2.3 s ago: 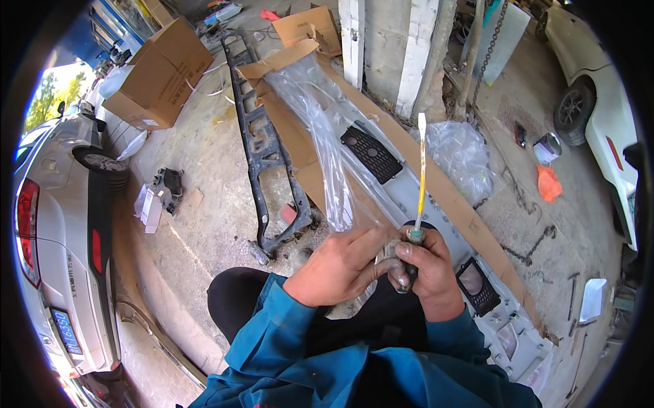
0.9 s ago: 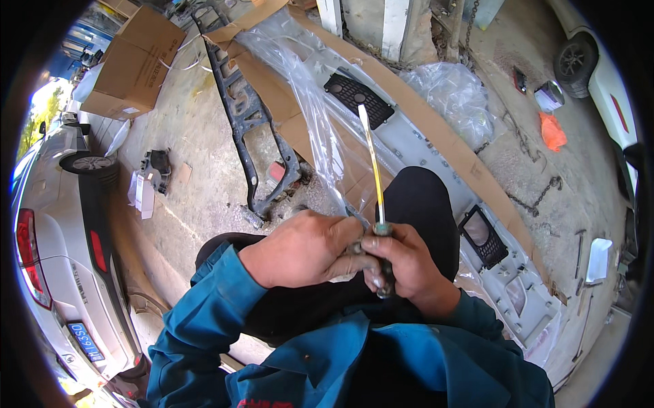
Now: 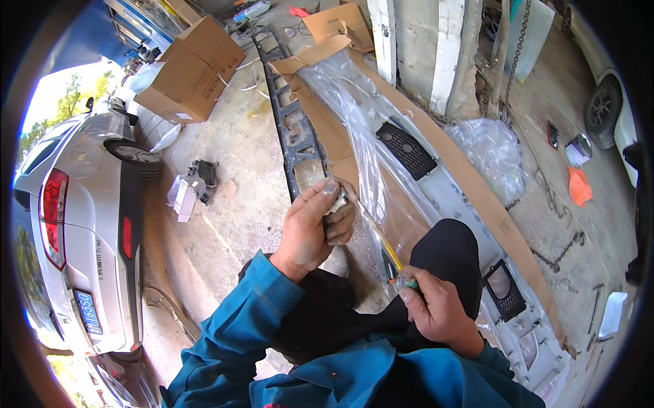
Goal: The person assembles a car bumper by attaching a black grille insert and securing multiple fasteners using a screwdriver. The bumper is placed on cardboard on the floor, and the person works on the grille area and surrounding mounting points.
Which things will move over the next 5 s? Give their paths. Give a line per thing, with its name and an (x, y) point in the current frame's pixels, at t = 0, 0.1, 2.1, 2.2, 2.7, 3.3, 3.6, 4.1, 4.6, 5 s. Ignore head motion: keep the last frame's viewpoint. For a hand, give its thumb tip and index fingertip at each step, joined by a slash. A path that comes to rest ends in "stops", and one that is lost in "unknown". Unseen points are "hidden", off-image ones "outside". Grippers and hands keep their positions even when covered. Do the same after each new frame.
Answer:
yellow-shafted screwdriver with green handle: (391, 255) (391, 254) (385, 259) (426, 225) (407, 202) (416, 200) (419, 201) (423, 206) (422, 213) (430, 217)
bunch of small metal clips: (336, 205) (336, 203) (328, 192) (338, 198) (373, 218) hidden hidden hidden hidden hidden
small metal clip nut: hidden hidden hidden hidden (378, 222) (386, 214) (391, 212) (391, 217) (388, 224) (395, 228)
left hand: (333, 186)/(351, 195) (334, 187)/(353, 195) (323, 178)/(350, 176) (345, 186)/(358, 185) (371, 201)/(371, 208) (368, 202)/(365, 208) (378, 222)/(379, 210) (382, 230)/(388, 216) (374, 235)/(385, 223) (382, 233)/(388, 227)
right hand: (402, 292)/(403, 272) (401, 293)/(402, 273) (392, 288)/(387, 291) (411, 253)/(406, 255) (381, 228)/(381, 225) (393, 225)/(404, 216) (397, 222)/(401, 218) (394, 227)/(397, 221) (394, 236)/(400, 231) (400, 235)/(403, 233)

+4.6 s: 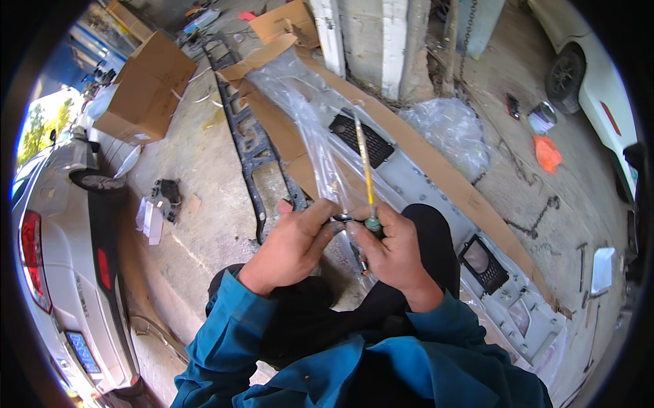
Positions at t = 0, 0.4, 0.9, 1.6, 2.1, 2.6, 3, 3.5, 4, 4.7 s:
yellow-shafted screwdriver with green handle: (370, 202) (380, 204) (471, 180) hidden hidden hidden hidden hidden (422, 301) (422, 301)
white bumper with black grille inserts: (417, 192) (417, 192) (417, 192) (417, 192) (427, 198) (425, 195) (422, 200) (419, 202) (434, 203) (434, 203)
bunch of small metal clips: hidden hidden hidden hidden hidden hidden hidden (370, 201) (421, 184) (405, 205)
small metal clip nut: (342, 217) (350, 221) (476, 161) hidden hidden hidden hidden hidden hidden hidden
left hand: (330, 231)/(340, 218) (338, 227)/(343, 221) (349, 191)/(350, 194) (322, 181)/(335, 189) (324, 190)/(332, 199) (317, 187)/(325, 199) (334, 203)/(339, 207) (370, 200)/(384, 197) (425, 179)/(430, 182) (405, 200)/(410, 204)
right hand: (351, 229)/(356, 223) (357, 227)/(360, 224) (466, 158)/(464, 159) (425, 300)/(426, 299) (482, 204)/(476, 205) (479, 201)/(476, 201) (492, 181)/(487, 190) (490, 184)/(480, 195) (466, 216)/(468, 220) (414, 241)/(411, 239)

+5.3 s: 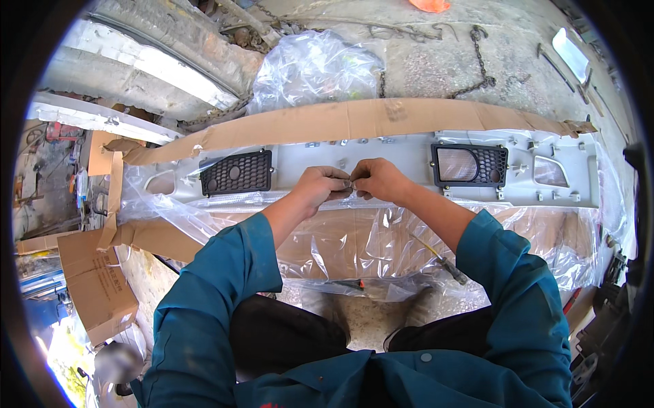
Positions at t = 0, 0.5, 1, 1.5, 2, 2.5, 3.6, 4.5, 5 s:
white bumper with black grille inserts: (353, 161) (353, 161) (353, 161) (354, 166) (354, 163) (355, 164) (364, 168) (355, 170) (355, 170)
long cardboard carton: (358, 118) (358, 118) (358, 118) (354, 111) (355, 105) (355, 107) (356, 110) (360, 116) (360, 116)
bunch of small metal clips: (343, 187) (346, 184) (345, 182) (328, 146) (338, 135) (340, 136) hidden hidden hidden
left hand: (345, 181)/(348, 179) (344, 178)/(349, 175) (345, 177)/(349, 178) (330, 149)/(334, 150) (335, 132)/(334, 133) (339, 132)/(339, 133) (361, 138)/(346, 140) (328, 217)/(324, 211) (333, 232)/(327, 223)
right hand: (353, 183)/(353, 184) (355, 181)/(357, 180) (358, 178)/(360, 179) (373, 135)/(372, 123) (381, 117)/(375, 111) (384, 120)/(379, 118) (376, 126)/(370, 116) (378, 210)/(374, 202) (371, 204)/(372, 203)

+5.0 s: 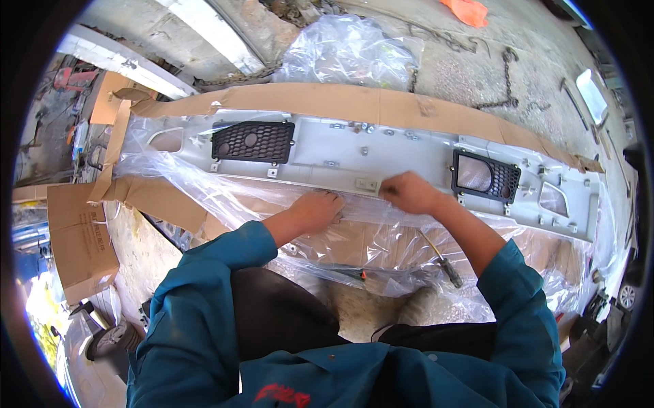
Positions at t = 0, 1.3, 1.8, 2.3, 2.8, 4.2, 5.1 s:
clear plastic wrapping sheet: (358, 235) (338, 237) stops
small silver fastener: hidden (323, 176) (304, 177) (288, 172) (286, 173) stops
left hand: (340, 217)/(334, 207) (308, 189)/(309, 181) (303, 182)/(302, 179) (253, 180)/(251, 174) (257, 181)/(254, 177) stops
right hand: (385, 195)/(385, 194) (329, 177)/(325, 171) (313, 175)/(311, 175) (289, 171)/(294, 170) (289, 173)/(293, 173) (287, 179)/(287, 174) (284, 178)/(285, 174)

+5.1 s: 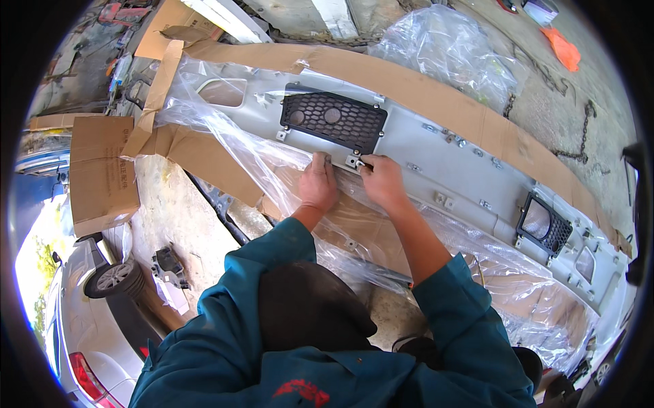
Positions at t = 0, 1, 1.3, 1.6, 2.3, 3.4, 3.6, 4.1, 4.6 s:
small silver fastener: (360, 163) (360, 164) (360, 164) (360, 164) (360, 165) (354, 161) (358, 164) (370, 172) (388, 184)
left hand: (328, 162)/(326, 158) (328, 160)/(329, 154) (326, 160)/(327, 154) (329, 161)/(328, 157) (338, 161)/(329, 158) (358, 161)/(334, 163) (351, 155)/(333, 160) (348, 150)/(348, 165) (377, 167)/(377, 176)
right hand: (360, 165)/(361, 161) (365, 165)/(369, 168) (364, 167)/(370, 171) (361, 164)/(366, 167) (404, 163)/(403, 163) (430, 184)/(431, 184) (432, 184)/(433, 183) (426, 179)/(428, 177) (389, 182)/(379, 185)

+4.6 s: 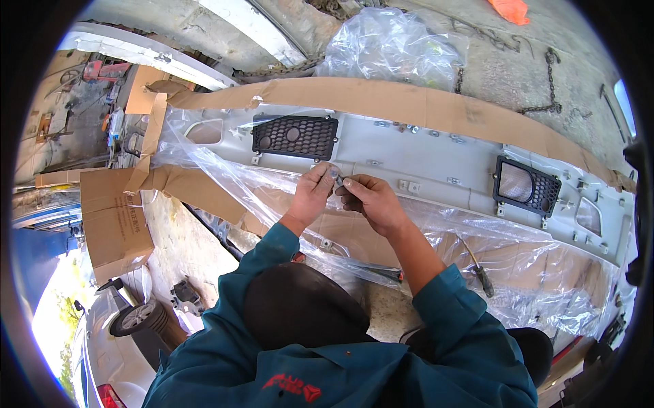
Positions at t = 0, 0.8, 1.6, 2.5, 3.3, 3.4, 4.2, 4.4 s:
white bumper with black grille inserts: (417, 163) (417, 163) (417, 163) (417, 163) (432, 180) (439, 184) (426, 182) (425, 181)
small silver fastener: (338, 181) (327, 170) (320, 169) (319, 165) (347, 203) stops
left hand: (335, 170)/(339, 178) (308, 178)/(306, 171) (330, 177)/(309, 174) (326, 172)/(311, 174) (344, 217)/(339, 203) (350, 224)/(347, 212) (277, 193)/(269, 199) (293, 191)/(282, 193)
right hand: (347, 181)/(341, 186) (329, 173)/(332, 167) (344, 168)/(345, 164) (347, 181)/(354, 179) (387, 219)/(383, 213) (398, 224)/(393, 219) (436, 160)/(437, 152) (429, 159)/(431, 154)

